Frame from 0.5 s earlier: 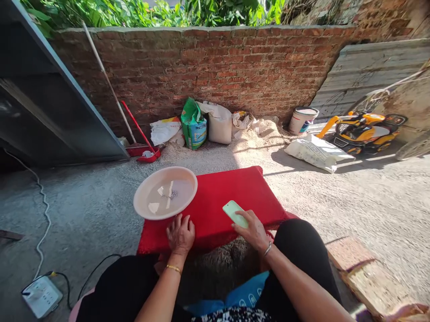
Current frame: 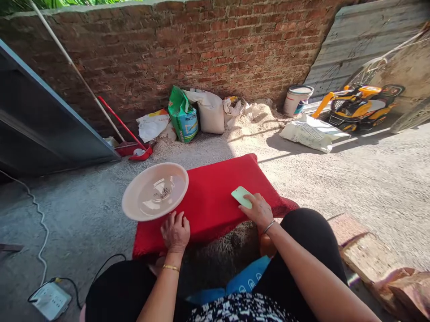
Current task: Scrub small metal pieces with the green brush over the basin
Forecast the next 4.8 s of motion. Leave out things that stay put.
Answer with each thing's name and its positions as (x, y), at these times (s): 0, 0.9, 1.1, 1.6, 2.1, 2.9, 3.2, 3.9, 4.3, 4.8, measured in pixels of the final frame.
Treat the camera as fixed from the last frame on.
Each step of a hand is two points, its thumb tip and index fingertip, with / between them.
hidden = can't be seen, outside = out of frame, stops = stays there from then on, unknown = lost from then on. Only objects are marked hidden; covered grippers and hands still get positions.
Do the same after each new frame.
light green scrub brush: (243, 198) (252, 191) (242, 192) (228, 204) (214, 216) (219, 205) (253, 186) (249, 186) (211, 212) (257, 183)
right hand: (241, 206)/(244, 198) (248, 197)/(253, 191) (238, 199)/(243, 192) unknown

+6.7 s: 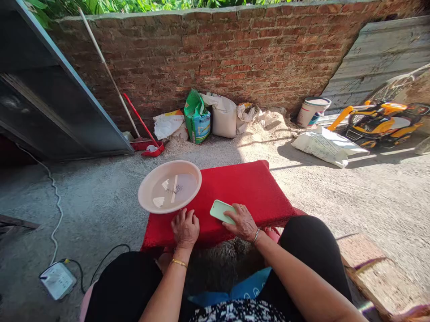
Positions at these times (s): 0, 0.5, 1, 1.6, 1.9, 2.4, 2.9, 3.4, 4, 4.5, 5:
light green scrub brush: (222, 212) (260, 189) (215, 216) (257, 189) (239, 194) (251, 191) (229, 203) (254, 189) (256, 189) (214, 216) (233, 195)
right hand: (224, 223)/(225, 213) (255, 195)/(261, 191) (218, 226)/(216, 216) (253, 194)/(259, 189) (237, 203)/(239, 196) (247, 198)/(250, 193) (230, 212)/(231, 205) (251, 194)/(255, 190) (251, 194)/(255, 191) (218, 229)/(216, 217) (232, 203)/(234, 197)

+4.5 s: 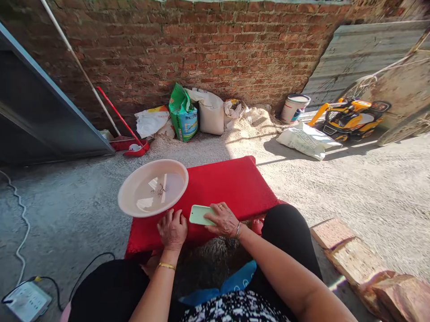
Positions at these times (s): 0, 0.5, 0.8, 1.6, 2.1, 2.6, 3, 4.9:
light green scrub brush: (202, 216) (221, 193) (208, 206) (235, 183) (212, 196) (203, 213) (235, 184) hidden
right hand: (206, 227)/(204, 216) (220, 201)/(222, 194) (212, 214)/(212, 205) (230, 190)/(235, 185) (212, 208)/(214, 198) (206, 226)/(205, 213) (231, 191)/(235, 186) unknown

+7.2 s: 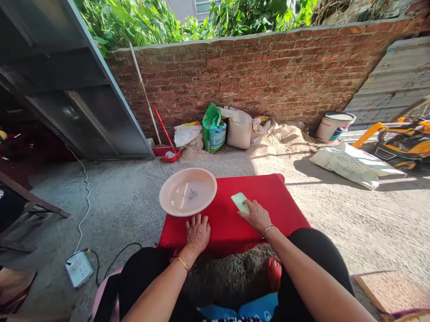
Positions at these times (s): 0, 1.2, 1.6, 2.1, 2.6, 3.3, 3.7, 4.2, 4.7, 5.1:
light green scrub brush: (241, 202) (254, 198) (232, 209) (248, 197) (255, 196) (258, 195) (229, 210) (250, 195) (255, 195) (257, 196)
left hand: (208, 223)/(208, 216) (225, 248)/(224, 219) stops
right hand: (240, 211)/(244, 203) (251, 205)/(255, 200) (234, 217)/(235, 209) (246, 206)/(250, 199) (251, 202)/(256, 197) (253, 200)/(258, 196) (231, 220)/(230, 210) (247, 202)/(251, 196) (251, 201)/(255, 196) (254, 205)/(259, 196)

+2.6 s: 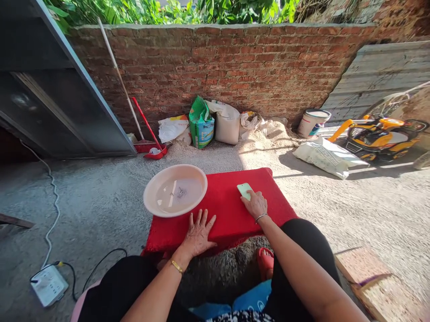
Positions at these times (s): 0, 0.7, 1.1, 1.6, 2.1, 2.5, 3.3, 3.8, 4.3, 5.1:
light green scrub brush: (245, 191) (248, 190) (220, 207) (240, 190) (245, 190) (247, 191) (238, 193) (224, 202) (239, 190) (223, 199)
right hand: (241, 198)/(246, 192) (243, 196)/(248, 191) (222, 217)/(221, 207) (238, 198)/(241, 192) (241, 196)/(246, 191) (245, 200)/(249, 191) (237, 202)/(241, 195) (228, 211)/(229, 202) (238, 199)/(242, 192) (228, 209)/(228, 199)

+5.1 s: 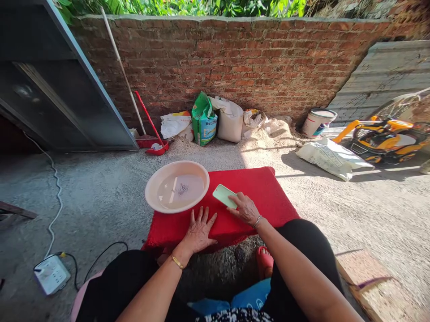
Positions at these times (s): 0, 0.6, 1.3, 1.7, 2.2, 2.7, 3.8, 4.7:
light green scrub brush: (225, 197) (237, 187) (244, 187) (241, 188) (253, 187) (254, 187) (248, 181) (249, 178)
right hand: (229, 206)/(230, 196) (237, 198)/(240, 190) (241, 194)/(246, 188) (239, 197)/(243, 190) (247, 191)/(255, 188) (248, 192)/(256, 189) (244, 187)/(252, 188) (247, 184)/(254, 184)

